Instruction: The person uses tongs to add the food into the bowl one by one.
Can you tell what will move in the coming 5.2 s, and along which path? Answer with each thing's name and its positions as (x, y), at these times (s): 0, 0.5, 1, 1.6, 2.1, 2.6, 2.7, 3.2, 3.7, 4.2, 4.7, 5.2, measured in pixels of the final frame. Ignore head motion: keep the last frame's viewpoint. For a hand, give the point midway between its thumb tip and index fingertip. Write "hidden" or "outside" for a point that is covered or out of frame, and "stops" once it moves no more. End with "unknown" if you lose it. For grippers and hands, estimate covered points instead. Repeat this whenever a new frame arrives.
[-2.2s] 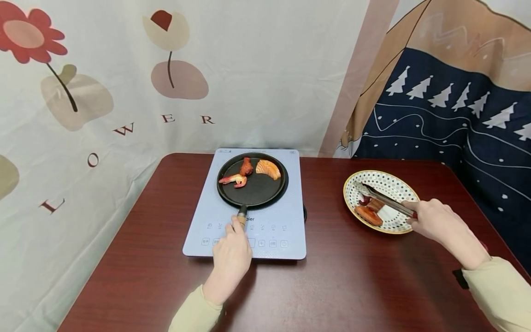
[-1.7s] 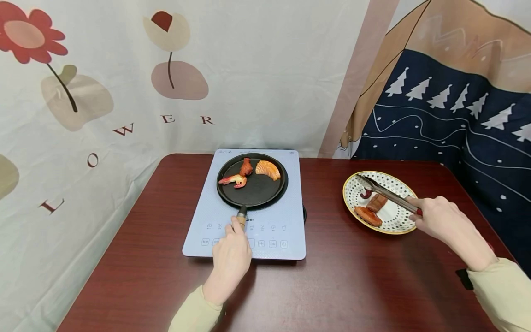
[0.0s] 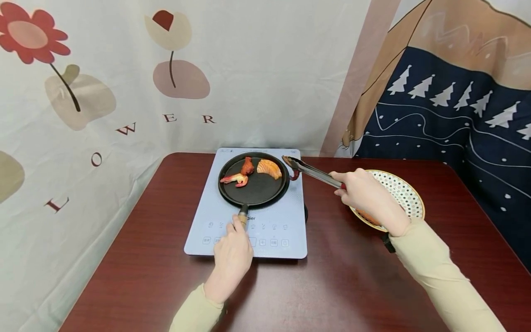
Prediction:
metal tongs with red handles: (320, 175) (298, 182) (295, 185) (295, 183) (303, 182) (327, 175) (334, 176) (357, 183) (390, 200) (410, 217) (417, 229) (413, 229)
dark purple octopus tentacle: (295, 173) (275, 182) (272, 186) (269, 184) stops
right hand: (327, 184) (304, 192) (302, 196) (304, 195) (312, 193) (337, 187) (341, 187) (364, 196) (399, 211) (424, 228) (431, 242) (427, 242)

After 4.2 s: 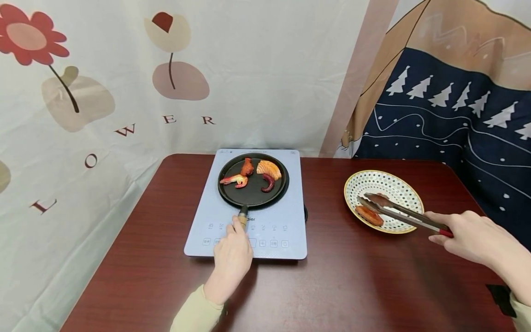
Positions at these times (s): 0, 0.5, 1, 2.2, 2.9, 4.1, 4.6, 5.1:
metal tongs with red handles: (410, 217) (417, 229) (413, 229) (411, 226) (410, 224) (377, 202) (347, 194) (317, 192)
orange-brown chicken wing: (369, 216) (369, 216) (368, 211) (370, 207) (369, 204) (338, 181) (311, 176) (277, 178)
right hand: (424, 228) (431, 242) (427, 242) (426, 238) (424, 237) (390, 215) (361, 206) (329, 200)

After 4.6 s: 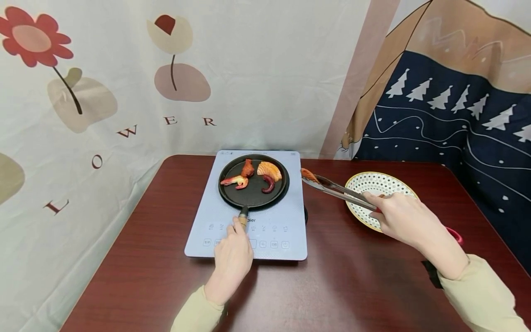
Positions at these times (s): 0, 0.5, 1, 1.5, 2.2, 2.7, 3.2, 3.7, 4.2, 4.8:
metal tongs with red handles: (347, 195) (317, 193) (299, 196) (290, 197) (283, 200) (286, 202) (286, 202) (284, 201) (288, 194) (286, 192)
orange-brown chicken wing: (311, 176) (278, 179) (263, 188) (257, 191) (252, 193) (251, 194) (251, 194) (252, 193) (256, 186) (256, 185)
right hand: (361, 207) (329, 201) (311, 202) (301, 203) (294, 206) (299, 210) (299, 210) (297, 207) (296, 200) (295, 198)

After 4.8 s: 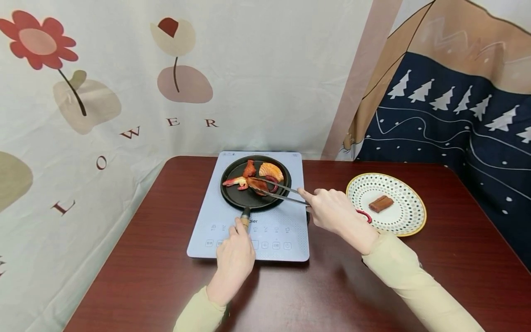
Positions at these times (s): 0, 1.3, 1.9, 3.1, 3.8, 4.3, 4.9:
metal tongs with red handles: (288, 193) (386, 201) (427, 216) (425, 218) (418, 217) (415, 217) (418, 214)
right hand: (296, 199) (401, 215) (446, 228) (439, 230) (436, 235) (433, 235) (436, 231)

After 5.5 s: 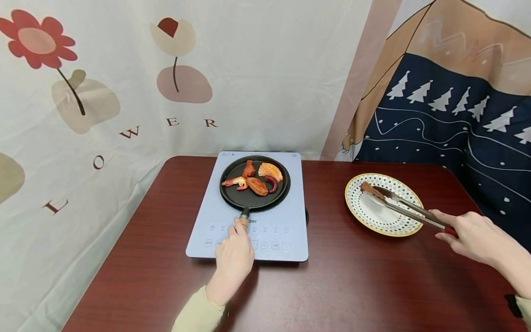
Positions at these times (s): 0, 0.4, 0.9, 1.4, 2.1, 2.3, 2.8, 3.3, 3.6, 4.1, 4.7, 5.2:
metal tongs with red handles: (411, 209) (390, 201) (361, 194) (328, 190) (294, 197) (284, 200) (281, 201) (279, 203) (279, 202) (281, 199) (294, 192) (328, 187)
brown rectangular meat piece: (371, 190) (352, 185) (321, 179) (290, 179) (257, 190) (250, 193) (247, 194) stops
right hand: (426, 226) (408, 216) (375, 205) (342, 201) (308, 206) (301, 209) (294, 210) (291, 211) (289, 211) (293, 210) (305, 204) (338, 203)

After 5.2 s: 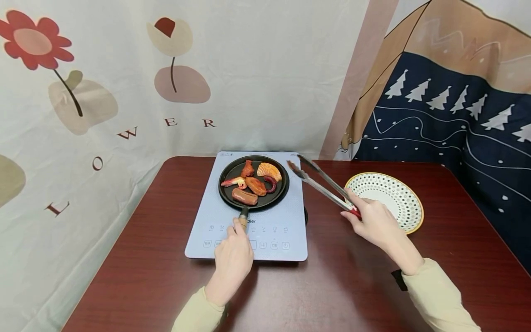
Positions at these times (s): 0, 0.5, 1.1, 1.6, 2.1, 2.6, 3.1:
metal tongs with red handles: (327, 186) (370, 197) (383, 211) (386, 214) stops
right hand: (337, 203) (374, 212) (388, 228) (391, 233) (393, 231) stops

